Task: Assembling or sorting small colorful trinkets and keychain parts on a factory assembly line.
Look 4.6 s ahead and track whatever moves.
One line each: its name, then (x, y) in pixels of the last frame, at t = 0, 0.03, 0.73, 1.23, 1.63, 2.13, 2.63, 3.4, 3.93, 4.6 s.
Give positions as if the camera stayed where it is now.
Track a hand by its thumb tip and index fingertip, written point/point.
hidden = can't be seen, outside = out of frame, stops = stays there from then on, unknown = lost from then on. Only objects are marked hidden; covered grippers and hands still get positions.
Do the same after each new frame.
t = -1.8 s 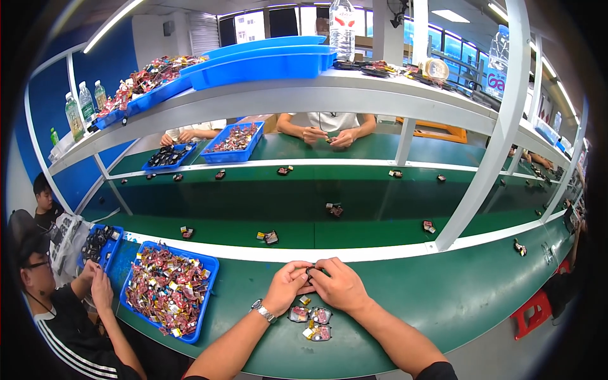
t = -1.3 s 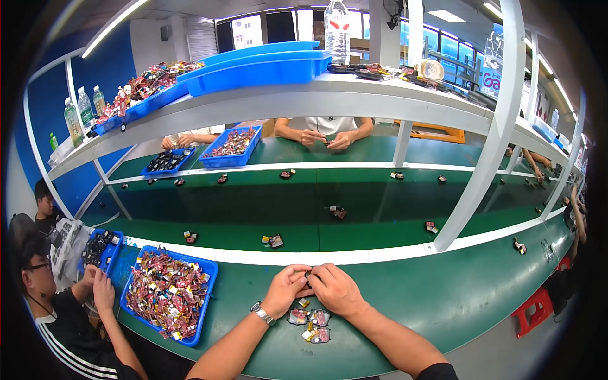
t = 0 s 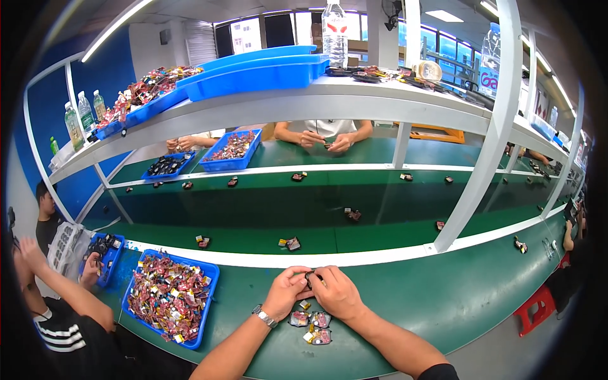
black casing with red circuit board and battery: (310, 280) (309, 280) (313, 281) (314, 275) (377, 231) (383, 233) stops
black casing with red circuit board and battery: (353, 215) (353, 215) (353, 215) (353, 215) (353, 215) (377, 212) (308, 298) (314, 285) (322, 287) (322, 285)
left hand: (305, 281)/(309, 272) (305, 281)/(309, 272) (306, 281)/(309, 272) (305, 279)/(308, 270) (302, 276)/(304, 266) (305, 278)/(309, 271) (311, 283)/(323, 281) (312, 288)/(320, 277) stops
right hand: (317, 287)/(315, 277) (318, 287)/(315, 277) (317, 285)/(315, 277) (313, 284)/(313, 275) (365, 237)/(373, 225) (373, 223)/(384, 208) (327, 303)/(315, 279) (321, 290)/(321, 287) (319, 292)/(317, 287) (317, 294)/(314, 286)

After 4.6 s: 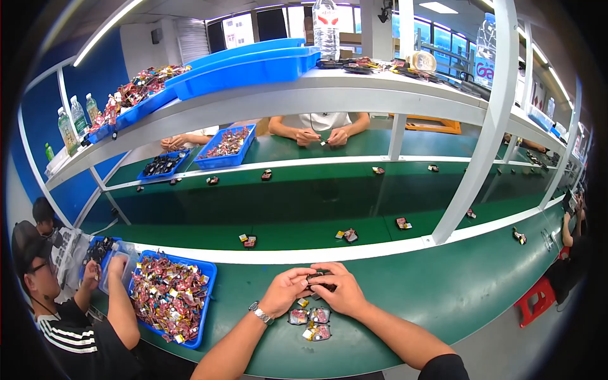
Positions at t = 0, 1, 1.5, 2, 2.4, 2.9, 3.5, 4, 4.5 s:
black casing with red circuit board and battery: (318, 281) (315, 278) (310, 278) (311, 279) (312, 279) (319, 278) (340, 234) stops
black casing with red circuit board and battery: (349, 235) (349, 235) (349, 235) (349, 235) (349, 235) (349, 235) (349, 235) (399, 231) (310, 295)
left hand: (307, 281)/(313, 272) (306, 278)/(312, 269) (306, 278)/(311, 269) (307, 277)/(312, 269) (308, 278)/(313, 270) (309, 277)/(312, 271) (298, 273)/(302, 265) (303, 272)/(306, 266) (309, 279)/(322, 279)
right hand: (315, 289)/(311, 281) (319, 286)/(316, 279) (317, 283)/(316, 277) (317, 281)/(316, 278) (316, 282)/(316, 277) (316, 278)/(316, 270) (356, 230)/(358, 221) (393, 235)/(408, 221) (324, 297)/(319, 268)

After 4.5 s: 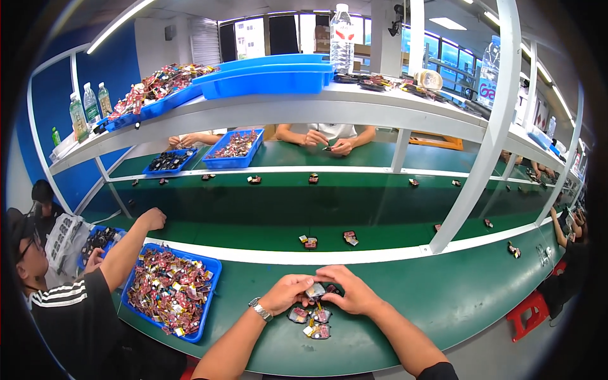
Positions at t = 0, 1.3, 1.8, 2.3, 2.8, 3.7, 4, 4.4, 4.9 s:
black casing with red circuit board and battery: (317, 290) (335, 281) (339, 278) (338, 279) (339, 275) (336, 273) (335, 275) stops
right hand: (325, 298)/(322, 270) (324, 291)/(324, 287) (322, 289)/(322, 285) (320, 290)/(318, 283) (319, 289)/(315, 281) (322, 288)/(321, 281) stops

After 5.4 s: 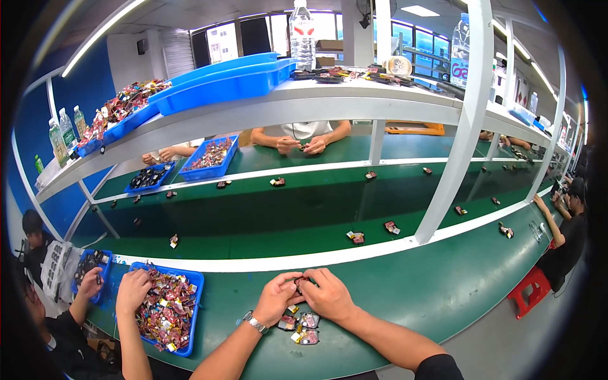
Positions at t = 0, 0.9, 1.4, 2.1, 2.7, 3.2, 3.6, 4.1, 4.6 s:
black casing with red circuit board and battery: (300, 283) (303, 266) (326, 236) stops
black casing with red circuit board and battery: (356, 237) (356, 237) (369, 233) (306, 284) (297, 282) (293, 281) (294, 281) (296, 285) (298, 285)
left hand: (295, 285)/(301, 276) (288, 280)/(286, 264) (280, 279)/(283, 272) (287, 279)/(298, 277) (293, 286)/(297, 274) (296, 288)/(300, 276) stops
right hand: (306, 287)/(305, 284) (301, 268)/(302, 256) (360, 241)/(369, 231) (318, 289)/(318, 265) (305, 286)/(302, 278) (306, 289)/(302, 281) (308, 292)/(305, 284) stops

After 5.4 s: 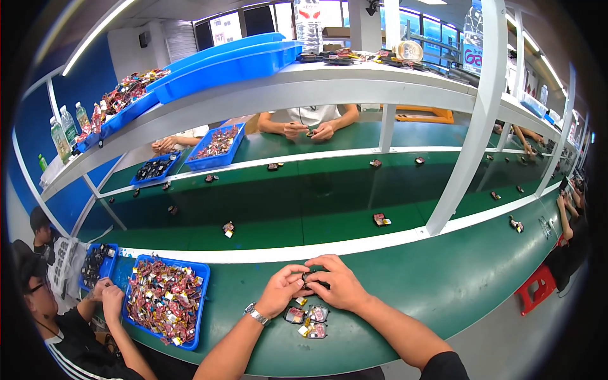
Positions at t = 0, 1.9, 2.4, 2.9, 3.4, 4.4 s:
black casing with red circuit board and battery: (311, 278) (305, 278) (308, 279) (317, 275) (347, 224) (402, 216)
black casing with red circuit board and battery: (228, 229) (228, 229) (228, 229) (228, 229) (228, 229) (265, 289)
left hand: (302, 280)/(307, 270) (301, 277)/(305, 267) (303, 277)/(306, 269) (304, 276)/(305, 270) (288, 263)/(289, 258) (291, 266)/(303, 266)
right hand: (313, 285)/(310, 280) (312, 280)/(311, 275) (313, 280)/(313, 275) (311, 277)/(311, 268) (351, 218)/(356, 213) (307, 283)/(301, 255)

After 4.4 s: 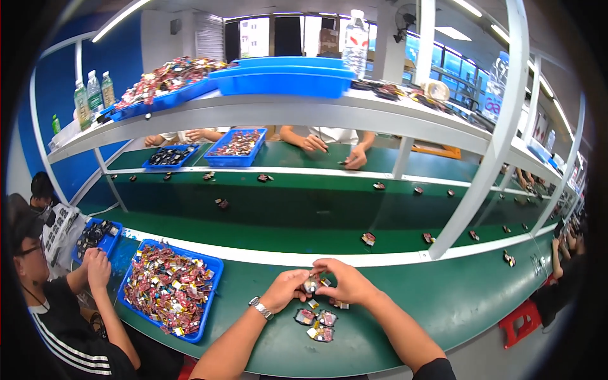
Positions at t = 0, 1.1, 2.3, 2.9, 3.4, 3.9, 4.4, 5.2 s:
black casing with red circuit board and battery: (312, 283) (332, 279) (340, 279) (340, 279) (339, 280) (341, 276) stops
left hand: (304, 272)/(314, 274) (310, 287)/(316, 274) (308, 283)/(314, 276) stops
right hand: (318, 290)/(316, 263) (321, 293)/(320, 287) (317, 290)/(315, 285) (316, 288)/(314, 282) (315, 290)/(311, 284) (315, 289)/(312, 283) (316, 288)/(314, 282) (319, 285)/(318, 278)

